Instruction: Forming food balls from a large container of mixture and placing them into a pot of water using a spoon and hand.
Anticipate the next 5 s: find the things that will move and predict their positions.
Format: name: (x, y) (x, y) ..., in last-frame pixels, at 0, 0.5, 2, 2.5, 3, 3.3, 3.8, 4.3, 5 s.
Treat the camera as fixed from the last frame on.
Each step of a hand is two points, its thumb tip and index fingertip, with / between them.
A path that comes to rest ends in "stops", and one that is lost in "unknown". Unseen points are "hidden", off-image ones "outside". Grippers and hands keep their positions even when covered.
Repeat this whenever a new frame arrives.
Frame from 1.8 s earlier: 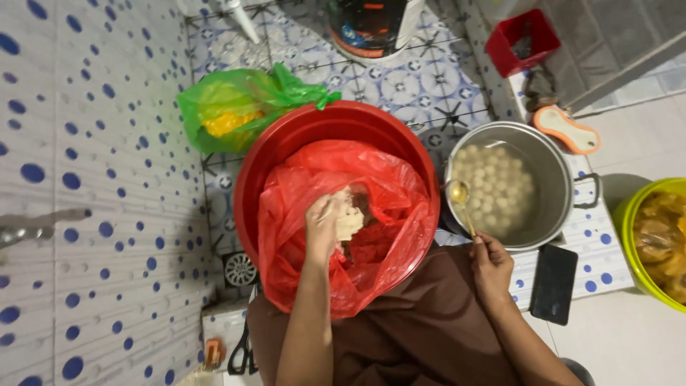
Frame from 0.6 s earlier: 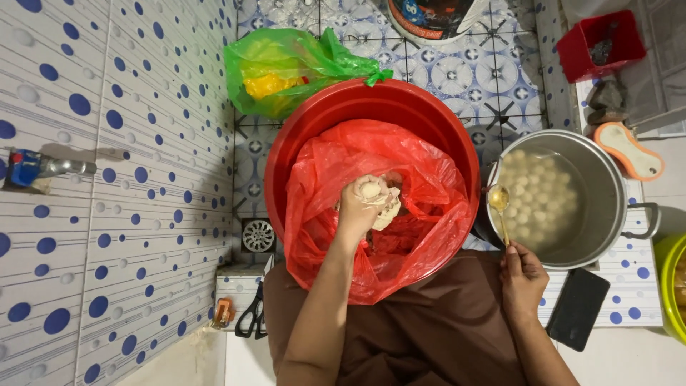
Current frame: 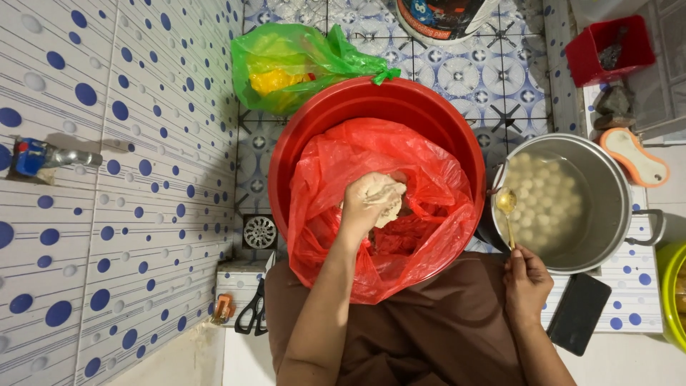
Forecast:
gold metal spoon: (508, 217) (510, 215) (392, 202) (480, 196) (533, 189) (550, 179) (538, 220) (522, 211) (525, 217)
handful of beige food mixture: (384, 197) (383, 203) (365, 203) (381, 186) (372, 195) (366, 192) (382, 199) (384, 207) (372, 213)
pale food ball: hidden (370, 190) (373, 192) (468, 179) hidden hidden hidden hidden hidden
left hand: (396, 193)/(394, 186) (394, 196)/(393, 185) (387, 195)/(382, 193) (379, 203)/(381, 198) (376, 217)/(375, 201) (367, 204)/(366, 207) (385, 215)/(387, 198) (369, 182)/(377, 200) (384, 197)/(374, 188)
right hand: (518, 253)/(513, 246) (519, 252)/(515, 246) (424, 231)/(415, 224) (510, 228)/(504, 222) (547, 214)/(545, 209) (565, 211)/(561, 204) (560, 245)/(555, 240) (540, 234)/(537, 228) (533, 251)/(530, 243)

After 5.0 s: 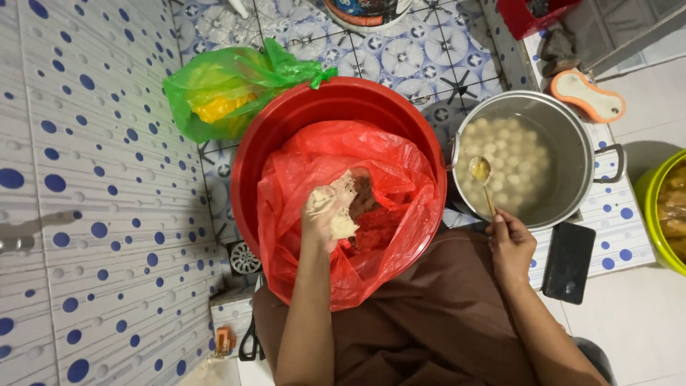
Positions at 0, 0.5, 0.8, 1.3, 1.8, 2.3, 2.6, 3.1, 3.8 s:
gold metal spoon: (486, 186) (484, 184) (482, 181) (482, 183) (483, 184) (483, 184) (483, 184) (492, 178) (355, 194)
left hand: (342, 198)/(331, 190) (315, 194)/(323, 187) (361, 196)/(353, 190) (353, 194)/(346, 201) (361, 203)/(348, 195) (339, 189)/(344, 196) (358, 198)/(346, 189) (341, 198)/(341, 195) (358, 203)/(346, 204)
right hand: (500, 217)/(496, 209) (497, 216)/(494, 208) (497, 214)/(494, 206) (497, 214)/(494, 207) (497, 215)/(494, 207) (498, 215)/(495, 208) (498, 215)/(495, 208) (503, 214)/(500, 207) (396, 217)/(383, 211)

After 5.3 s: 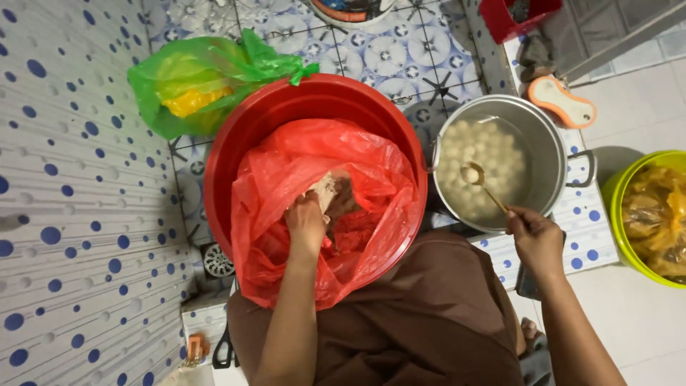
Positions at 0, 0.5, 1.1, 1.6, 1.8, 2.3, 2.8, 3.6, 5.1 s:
gold metal spoon: (485, 188) (482, 197) (459, 195) (403, 214) (350, 237) (327, 252) (342, 256) (406, 223) (401, 214)
handful of beige food mixture: (316, 202) (305, 207) (309, 225) (292, 222) (292, 225) (300, 219) (305, 223) (314, 219) (309, 221)
left hand: (321, 216)/(312, 201) (306, 221)/(301, 209) (290, 223)/(305, 205) (289, 207)/(287, 195) (293, 212)/(281, 209) (280, 199)/(296, 206) (321, 208)/(302, 201) (331, 215)/(318, 202) (320, 206)/(320, 204)
right hand: (513, 219)/(508, 211) (509, 228)/(504, 218) (482, 231)/(477, 222) (437, 249)/(430, 244) (391, 261)/(376, 252) (354, 277)/(349, 281) (375, 276)/(361, 269) (436, 255)/(430, 243) (432, 252)/(428, 237)

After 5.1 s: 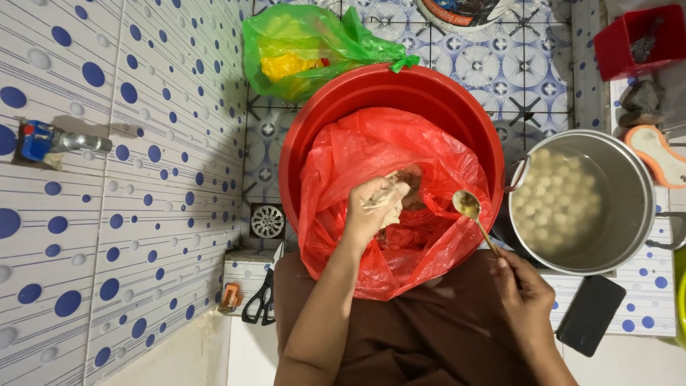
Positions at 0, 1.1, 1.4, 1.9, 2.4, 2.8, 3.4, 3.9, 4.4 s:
gold metal spoon: (477, 221) (430, 186) (416, 194) (405, 197) (424, 206) (575, 210) (595, 237) (555, 212) (554, 197)
handful of beige food mixture: (385, 203) (389, 201) (394, 207) (382, 203) (383, 191) (383, 195) (378, 190) (379, 198) (392, 202)
pale food ball: hidden hidden (388, 194) (383, 189) (406, 194) (563, 193) hidden hidden hidden
left hand: (401, 191)/(399, 189) (415, 202)/(408, 187) (417, 206)/(403, 196) (407, 198)/(399, 194) (397, 193)/(396, 188) (383, 197)/(383, 190) (377, 195)/(375, 187) (386, 214)/(381, 199) (395, 186)/(394, 189)
right hand: (501, 266)/(500, 250) (469, 224)/(458, 214) (456, 227)/(444, 218) (441, 230)/(430, 220) (467, 236)/(457, 228) (593, 246)/(588, 241) (611, 269)/(607, 262) (577, 239)/(571, 234) (570, 228)/(565, 220)

